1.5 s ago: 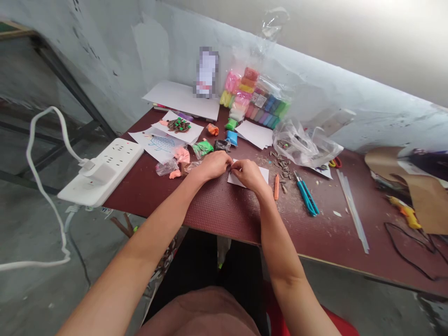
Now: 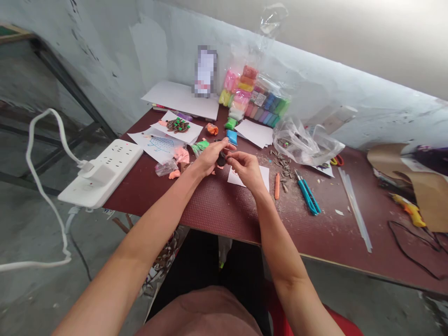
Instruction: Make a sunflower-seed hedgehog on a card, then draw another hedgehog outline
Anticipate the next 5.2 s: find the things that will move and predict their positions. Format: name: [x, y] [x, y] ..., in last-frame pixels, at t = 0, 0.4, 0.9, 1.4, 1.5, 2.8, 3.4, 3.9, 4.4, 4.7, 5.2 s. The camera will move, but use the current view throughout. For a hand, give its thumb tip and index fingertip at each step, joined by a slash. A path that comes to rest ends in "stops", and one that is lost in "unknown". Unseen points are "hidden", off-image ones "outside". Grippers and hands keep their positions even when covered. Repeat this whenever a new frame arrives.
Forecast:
dark lump of modeling clay: [222, 159] [227, 162] [233, 158] [224, 150] [223, 150] [243, 161] [245, 165] [249, 168] [246, 167] [247, 170] [245, 167]
left hand: [232, 134]/[235, 150] [234, 155]/[241, 153] [240, 151]/[240, 155] [226, 143]/[231, 143] [226, 141]/[231, 144] [248, 169]/[257, 150] [243, 173]/[243, 170] [247, 176]/[246, 173] [247, 173]/[246, 170] [249, 170]/[245, 172] [245, 164]/[246, 162]
right hand: [226, 158]/[224, 160] [230, 161]/[226, 160] [235, 155]/[234, 147] [237, 153]/[233, 148] [236, 154]/[232, 153] [246, 159]/[242, 161] [248, 162]/[249, 167] [249, 163]/[250, 166] [248, 164]/[246, 161] [248, 165]/[245, 163] [245, 169]/[249, 172]

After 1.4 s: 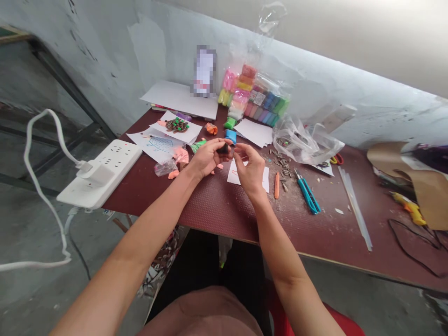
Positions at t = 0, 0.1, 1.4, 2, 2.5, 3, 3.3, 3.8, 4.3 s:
dark lump of modeling clay: [223, 149] [223, 149] [243, 161] [245, 165] [249, 167] stops
left hand: [225, 142]/[230, 142] [226, 140]/[231, 143] [248, 169]/[257, 149] [243, 172]/[243, 170] [246, 175]/[246, 172] [247, 172]/[246, 170] [248, 170]/[245, 172] [244, 163]/[246, 162] [245, 165]/[246, 165]
right hand: [237, 152]/[232, 147] [235, 153]/[231, 152] [246, 159]/[242, 160] [247, 161]/[248, 167] [248, 162]/[249, 166] [248, 163]/[246, 161] [247, 164]/[245, 163] [245, 169]/[249, 172] [251, 164]/[249, 171]

